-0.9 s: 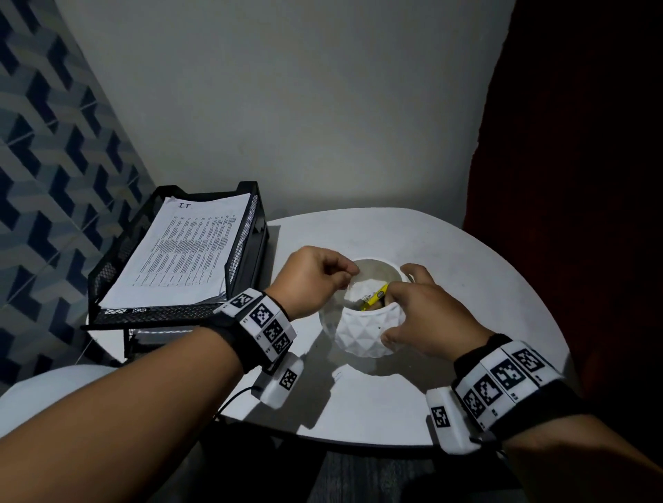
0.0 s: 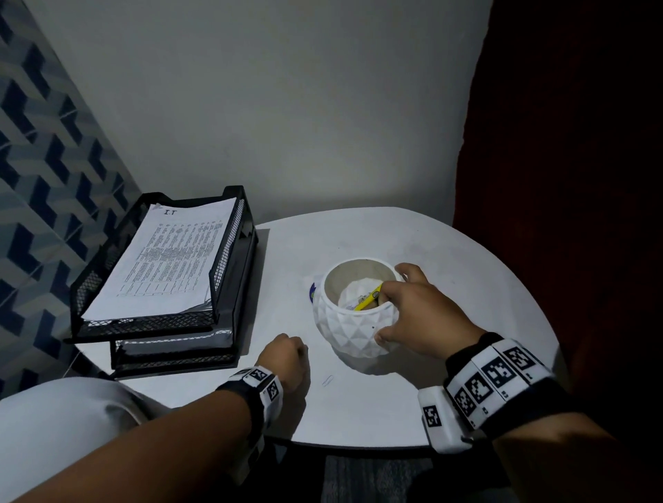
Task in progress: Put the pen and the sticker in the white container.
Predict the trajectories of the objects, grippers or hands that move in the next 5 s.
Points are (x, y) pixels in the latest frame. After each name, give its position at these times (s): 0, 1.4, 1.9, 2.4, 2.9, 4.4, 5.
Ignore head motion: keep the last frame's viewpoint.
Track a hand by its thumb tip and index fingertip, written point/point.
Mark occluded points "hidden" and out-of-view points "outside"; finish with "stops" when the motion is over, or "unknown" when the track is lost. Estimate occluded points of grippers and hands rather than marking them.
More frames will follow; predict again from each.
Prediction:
left hand: (303, 350)/(299, 353) (297, 328)/(299, 325) (348, 392)/(326, 377) (328, 387)/(321, 387) (329, 375)/(327, 384) (297, 305)/(298, 309) (266, 356)/(271, 355)

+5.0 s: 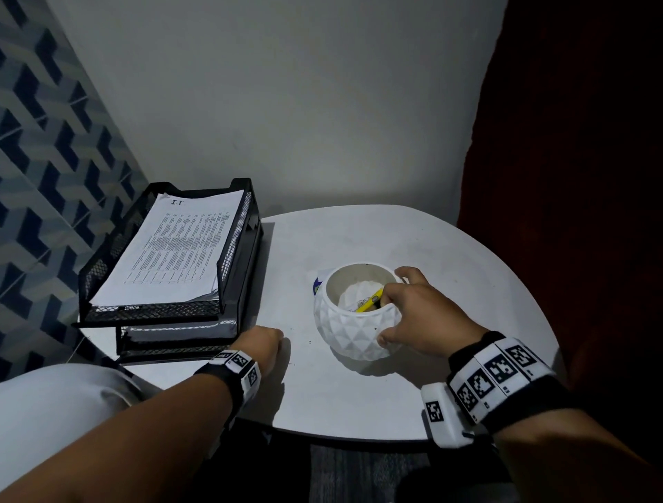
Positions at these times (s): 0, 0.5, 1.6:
white faceted container: (357, 312) (357, 317) (291, 267)
left hand: (270, 347)/(274, 346) (272, 355)/(276, 354) (304, 288)/(294, 273)
right hand: (377, 343)/(384, 312) (375, 347)/(383, 318) (392, 315)/(387, 283)

